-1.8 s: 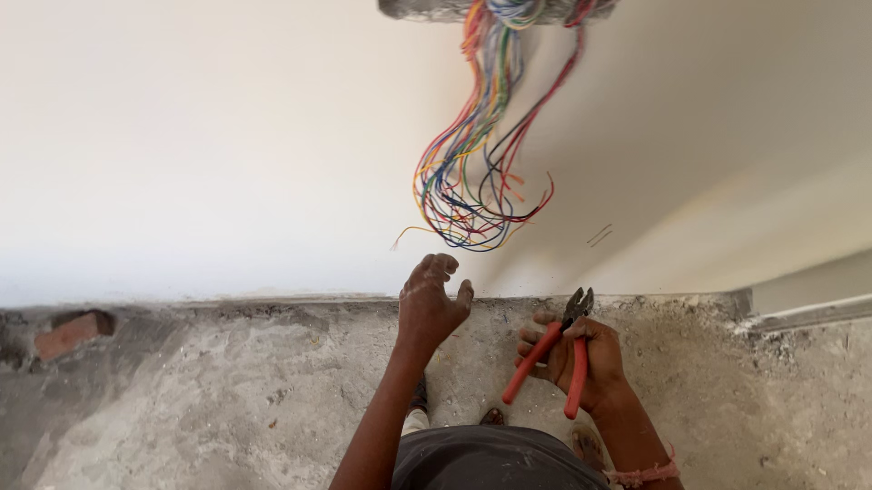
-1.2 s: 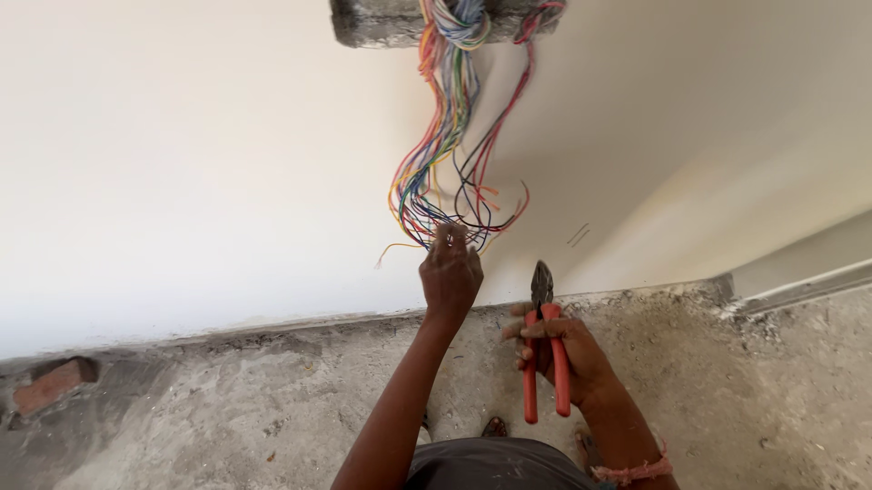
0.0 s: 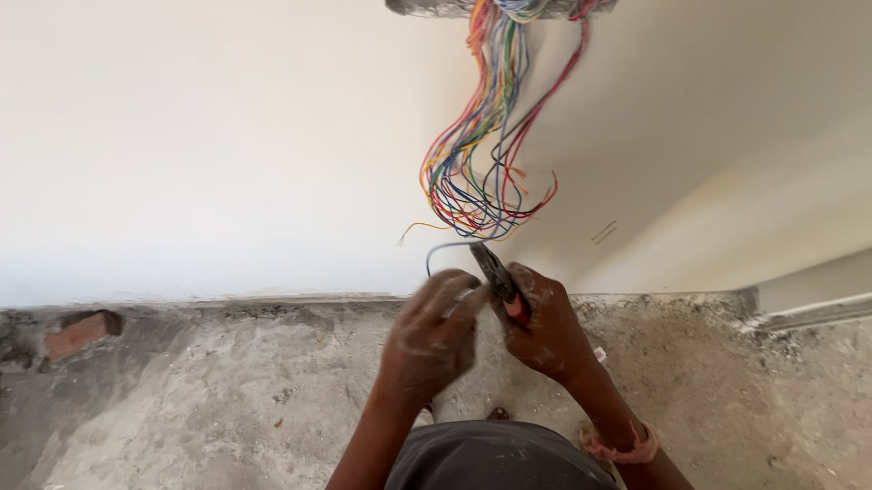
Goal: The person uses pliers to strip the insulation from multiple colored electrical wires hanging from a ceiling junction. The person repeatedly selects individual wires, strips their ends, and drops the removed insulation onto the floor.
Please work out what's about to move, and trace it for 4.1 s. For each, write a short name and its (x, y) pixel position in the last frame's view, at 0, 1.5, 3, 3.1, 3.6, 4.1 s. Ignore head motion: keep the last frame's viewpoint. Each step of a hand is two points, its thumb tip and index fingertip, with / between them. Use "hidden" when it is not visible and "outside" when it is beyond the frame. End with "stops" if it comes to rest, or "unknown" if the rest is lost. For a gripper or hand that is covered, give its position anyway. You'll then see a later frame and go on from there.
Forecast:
red-handled pliers: (505, 290) (580, 307) (649, 221) (647, 225) (606, 218) (540, 266)
bundle of colored electrical wires: (484, 147) (481, 151) (457, 154) (456, 155) (449, 149) (421, 143)
left hand: (466, 290)/(472, 278) (480, 253)/(478, 251) (265, 261)/(278, 259) (259, 268)/(276, 266) (228, 288)/(241, 297) (80, 258)/(112, 270)
right hand: (497, 297)/(495, 288) (555, 306)/(555, 294) (634, 202)/(634, 214) (633, 207)/(629, 221) (578, 220)/(575, 218) (513, 297)/(491, 270)

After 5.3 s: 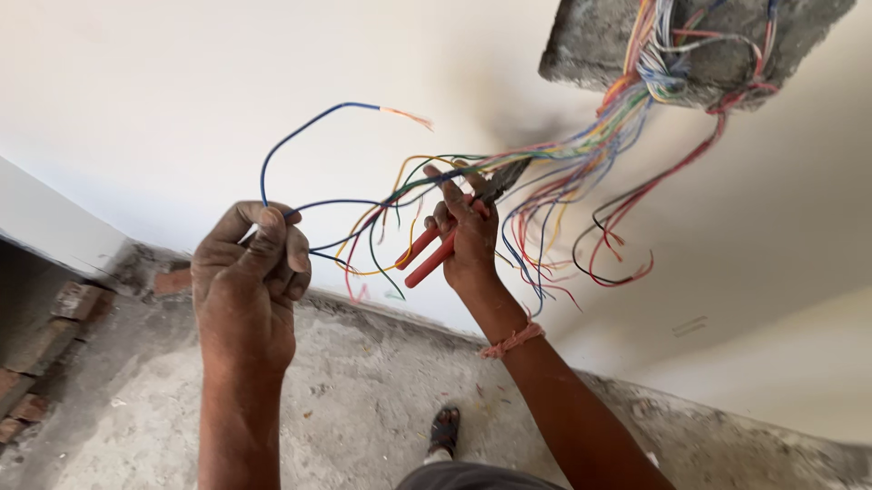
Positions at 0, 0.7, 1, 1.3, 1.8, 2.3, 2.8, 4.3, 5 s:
red-handled pliers: (467, 212) (481, 222) (548, 269) (600, 279) (731, 295) (705, 305) (637, 362) (615, 361) (624, 356)
bundle of colored electrical wires: (561, 163) (579, 175) (589, 179) (625, 188) (627, 185) (625, 191) (609, 205) (596, 199) (606, 204)
left hand: (270, 206)/(289, 224) (281, 242)/(295, 258) (312, 167)/(319, 179) (495, 247)/(492, 210) (554, 237)/(566, 236) (600, 271)/(597, 284) (583, 294)/(576, 313) (606, 308)/(595, 306) (627, 312)/(612, 314)
right hand: (446, 190)/(455, 170) (471, 194)/(465, 179) (519, 254)/(515, 258) (556, 270)/(552, 276) (673, 281)/(672, 289) (655, 289)/(653, 297) (632, 329)/(631, 334) (598, 367)/(585, 364) (602, 359)/(601, 347)

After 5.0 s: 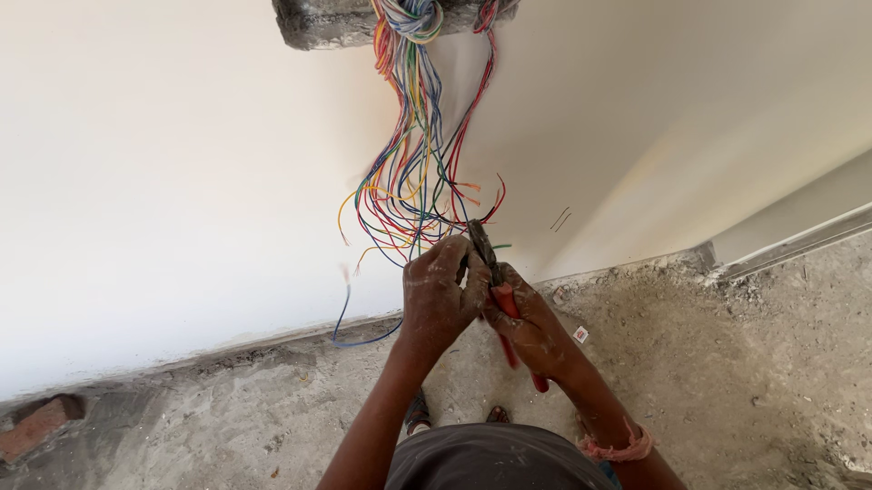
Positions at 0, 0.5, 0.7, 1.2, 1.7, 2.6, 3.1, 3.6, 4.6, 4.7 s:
red-handled pliers: (500, 289) (506, 293) (519, 310) (517, 296) (547, 302) (512, 322) (511, 312) (490, 301) (457, 312) (468, 314)
left hand: (479, 254)/(469, 261) (488, 282)/(463, 287) (515, 295)/(483, 316) (492, 281)/(470, 300) (503, 288)/(446, 309) (419, 231)/(395, 219) (420, 229)/(413, 228) (393, 225)/(398, 226) (384, 250)/(378, 242) (389, 236)/(384, 224)
right hand: (484, 301)/(480, 291) (489, 313)/(490, 310) (520, 342)/(512, 319) (515, 313)/(510, 294) (536, 291)/(543, 292) (500, 321)/(475, 310) (505, 316)/(482, 307) (461, 317)/(454, 284) (456, 332)/(449, 332) (453, 331)/(448, 329)

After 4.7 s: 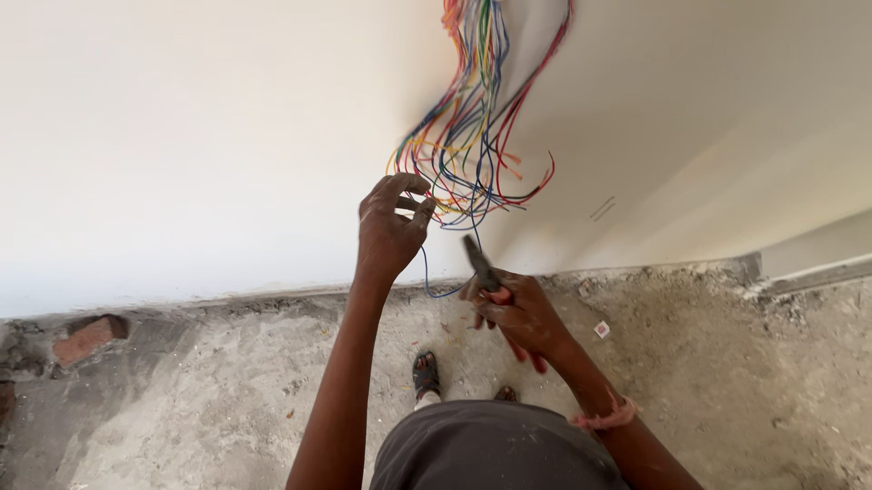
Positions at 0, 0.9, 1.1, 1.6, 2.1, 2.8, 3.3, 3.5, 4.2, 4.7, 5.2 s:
red-handled pliers: (493, 290) (543, 266) (524, 260) (442, 248) (466, 246) (496, 221) (542, 206) (507, 253) (491, 259) (487, 260) (485, 284)
bundle of colored electrical wires: (466, 136) (443, 132) (414, 139) (441, 126) (449, 130) (447, 128) (452, 129) (453, 127) (447, 126) (448, 131) (441, 138)
left hand: (424, 203)/(421, 191) (386, 208)/(388, 205) (340, 225)/(340, 213) (333, 180)/(339, 186) (366, 200)/(364, 201) (444, 246)/(446, 232) (442, 212)/(438, 223) (451, 212)/(446, 218) (450, 231)/(456, 227) (462, 232)/(453, 234) (475, 262)/(463, 256)
right hand: (476, 305)/(472, 302) (518, 267)/(515, 268) (495, 266)/(491, 266) (409, 260)/(414, 261) (430, 249)/(426, 247) (468, 215)/(464, 218) (510, 233)/(513, 215) (492, 281)/(472, 259) (494, 297)/(471, 266) (482, 298)/(470, 270) (493, 330)/(481, 303)

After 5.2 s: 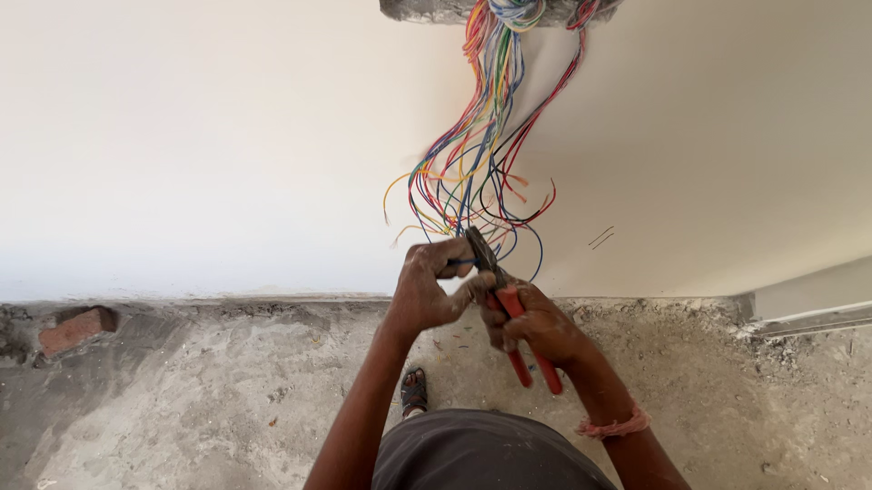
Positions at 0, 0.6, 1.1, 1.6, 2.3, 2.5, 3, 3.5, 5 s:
red-handled pliers: (503, 295) (529, 298) (530, 305) (544, 308) (507, 346) (510, 346) (515, 341) (511, 322) (509, 302)
left hand: (497, 272)/(485, 266) (496, 275)/(489, 280) (520, 280)/(497, 287) (516, 271)/(466, 278) (439, 214)/(411, 202) (459, 238)/(446, 216) (449, 226)/(445, 226) (445, 233)/(446, 229) (481, 272)/(478, 266)
right hand: (507, 342)/(497, 314) (512, 311)/(520, 303) (512, 308)/(509, 300) (531, 302)/(532, 298) (500, 391)/(478, 338) (508, 387)/(479, 335) (512, 380)/(487, 333) (517, 364)/(487, 314) (507, 346)/(504, 316)

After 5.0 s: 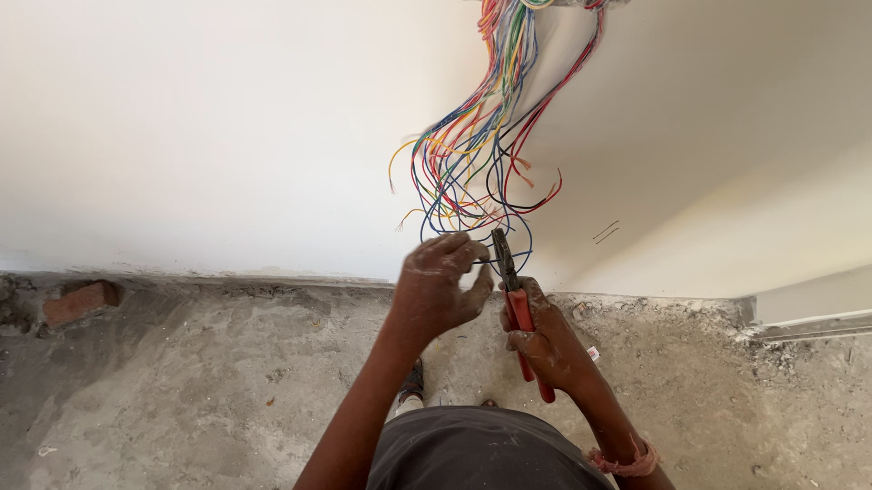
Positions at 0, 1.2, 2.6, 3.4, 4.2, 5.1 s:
red-handled pliers: (515, 297) (514, 291) (540, 271) (501, 214) (571, 226) (518, 310)
bundle of colored electrical wires: (477, 147) (478, 143) (496, 132) (486, 108) (460, 108) (479, 134)
left hand: (489, 265)/(485, 259) (504, 265)/(499, 257) (526, 240)/(488, 255) (437, 180)/(444, 171) (439, 168)/(439, 197) (466, 217)/(447, 185)
right hand: (511, 340)/(509, 310) (505, 338)/(499, 300) (524, 284)/(527, 276) (495, 209)/(502, 204) (555, 189)/(572, 197) (508, 315)/(501, 288)

